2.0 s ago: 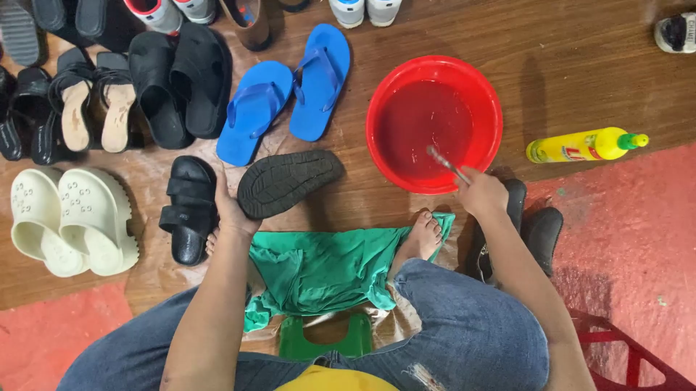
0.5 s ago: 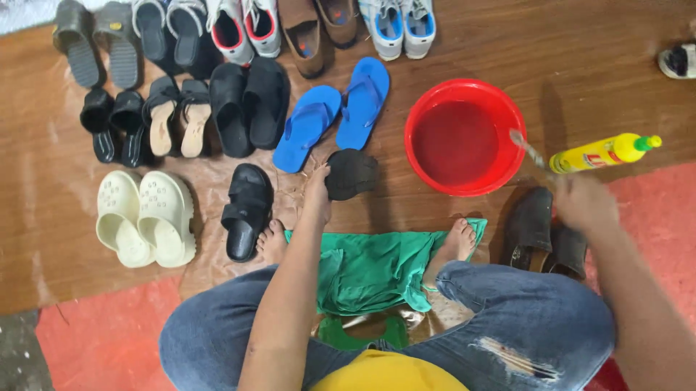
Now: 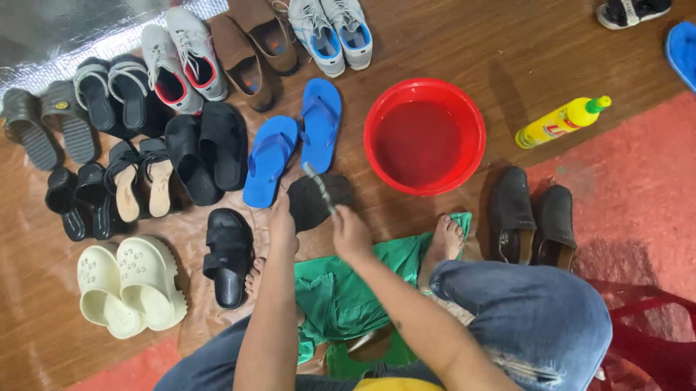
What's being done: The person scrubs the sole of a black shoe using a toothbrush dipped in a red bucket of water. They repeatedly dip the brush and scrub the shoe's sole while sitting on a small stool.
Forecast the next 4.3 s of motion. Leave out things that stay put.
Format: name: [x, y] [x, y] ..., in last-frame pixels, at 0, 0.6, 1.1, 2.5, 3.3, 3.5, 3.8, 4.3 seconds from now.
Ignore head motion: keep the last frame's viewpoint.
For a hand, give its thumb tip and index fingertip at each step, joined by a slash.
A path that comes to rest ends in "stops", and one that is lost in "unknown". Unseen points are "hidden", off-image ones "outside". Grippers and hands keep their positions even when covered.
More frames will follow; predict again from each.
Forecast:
toothbrush: [324, 193] [345, 195] [345, 204] [353, 206] [360, 221] [371, 207] [383, 212] [371, 205]
left hand: [283, 193]/[283, 193] [271, 199]/[269, 202] [270, 198]/[269, 200] [258, 182]/[279, 183] [265, 184]/[288, 186] [265, 185]/[286, 190] [265, 183]/[290, 184] [270, 187]/[293, 187]
right hand: [335, 215]/[336, 207] [350, 220]/[347, 208] [350, 231]/[346, 212] [356, 227]/[357, 217] [365, 226]/[356, 228] [374, 217]/[378, 210] [385, 230]/[389, 230] [380, 217]/[380, 213]

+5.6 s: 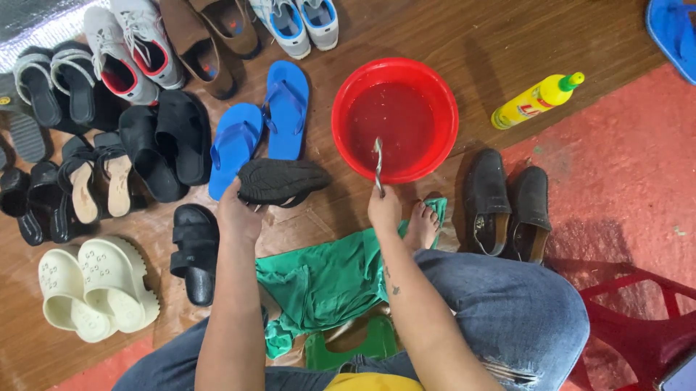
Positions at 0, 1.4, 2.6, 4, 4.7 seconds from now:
toothbrush: [378, 169] [306, 208] [322, 198] [298, 172] [339, 192]
right hand: [376, 187]/[379, 188] [316, 221]/[321, 225] [327, 217]/[327, 221] [311, 200]/[303, 181] [341, 212]/[341, 199]

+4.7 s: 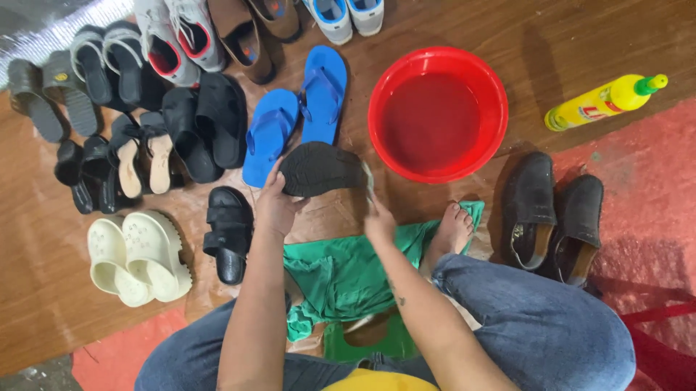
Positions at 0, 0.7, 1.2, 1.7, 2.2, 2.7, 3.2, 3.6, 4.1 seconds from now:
toothbrush: [370, 189] [358, 194] [359, 181] [332, 166] [325, 170] [351, 174] [375, 194] [374, 195] [367, 195]
right hand: [370, 209]/[371, 195] [365, 223]/[360, 204] [366, 199]/[360, 184] [342, 196]/[338, 176] [340, 200]/[333, 181] [357, 198]/[353, 182] [377, 214]/[375, 201] [373, 214]/[372, 203] [377, 210]/[376, 200]

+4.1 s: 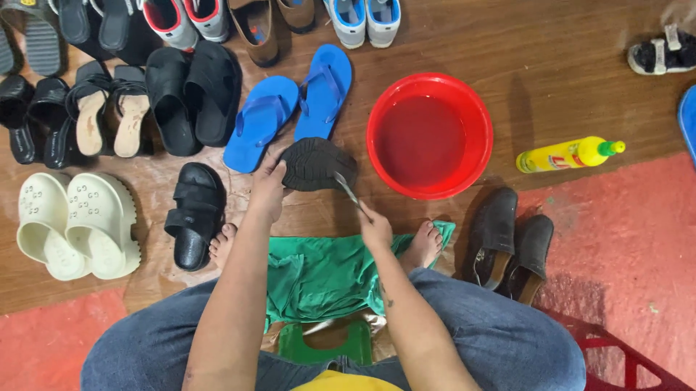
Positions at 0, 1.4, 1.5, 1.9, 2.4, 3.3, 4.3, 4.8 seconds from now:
toothbrush: [352, 195] [330, 177] [338, 179] [332, 174] [333, 187] [350, 200] [363, 208] [352, 205]
left hand: [284, 162]/[286, 145] [288, 157]/[293, 141] [287, 161]/[292, 143] [291, 158]/[295, 143] [289, 158]/[289, 143] [270, 163]/[270, 154] [281, 160]/[276, 147] [275, 159]/[269, 146]
right hand: [360, 212]/[360, 202] [341, 188]/[343, 187] [348, 190]/[349, 191] [344, 184]/[346, 183] [342, 208]/[339, 207] [352, 219]/[352, 224] [365, 221]/[367, 223] [356, 217]/[345, 218]

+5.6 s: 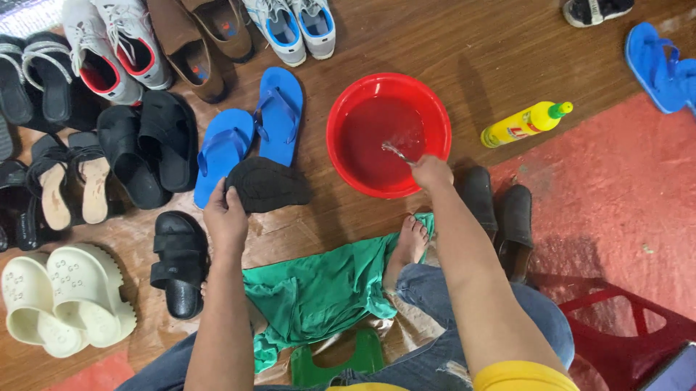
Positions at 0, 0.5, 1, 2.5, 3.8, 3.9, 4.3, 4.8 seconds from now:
toothbrush: [402, 156] [457, 158] [453, 151] [433, 140] [291, 193] [310, 192] [321, 197] [306, 186]
left hand: [224, 189]/[218, 179] [225, 188]/[219, 179] [224, 190]/[219, 181] [233, 188]/[232, 175] [226, 198]/[222, 182] [229, 200]/[224, 183] [229, 196]/[225, 177] [220, 198]/[217, 180]
right hand: [412, 166]/[415, 164] [477, 155]/[477, 156] [474, 167]/[480, 169] [446, 152]/[450, 152] [300, 218]/[301, 216] [313, 209]/[316, 209] [325, 210]/[325, 213] [315, 211]/[312, 194]

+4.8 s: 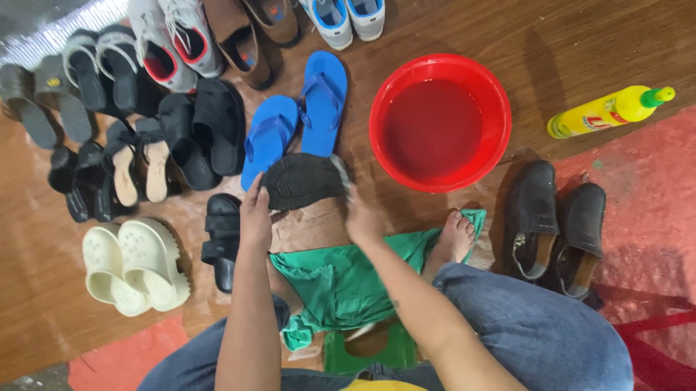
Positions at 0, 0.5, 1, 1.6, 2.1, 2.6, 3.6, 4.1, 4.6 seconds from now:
toothbrush: [346, 179] [315, 172] [334, 177] [351, 187] [312, 184] [316, 176] [339, 196] [314, 196] [336, 206]
left hand: [261, 190]/[259, 172] [266, 186]/[265, 167] [273, 190]/[270, 172] [267, 187]/[265, 171] [272, 186]/[269, 170] [283, 184]/[277, 167] [281, 192]/[278, 175] [289, 180]/[285, 165] [280, 183]/[275, 170]
right hand: [354, 205]/[352, 187] [329, 210]/[320, 182] [344, 217]/[338, 187] [355, 214]/[354, 195] [325, 219]/[317, 197] [328, 209]/[323, 189] [349, 227]/[343, 206] [326, 230]/[321, 207] [347, 239]/[340, 225]

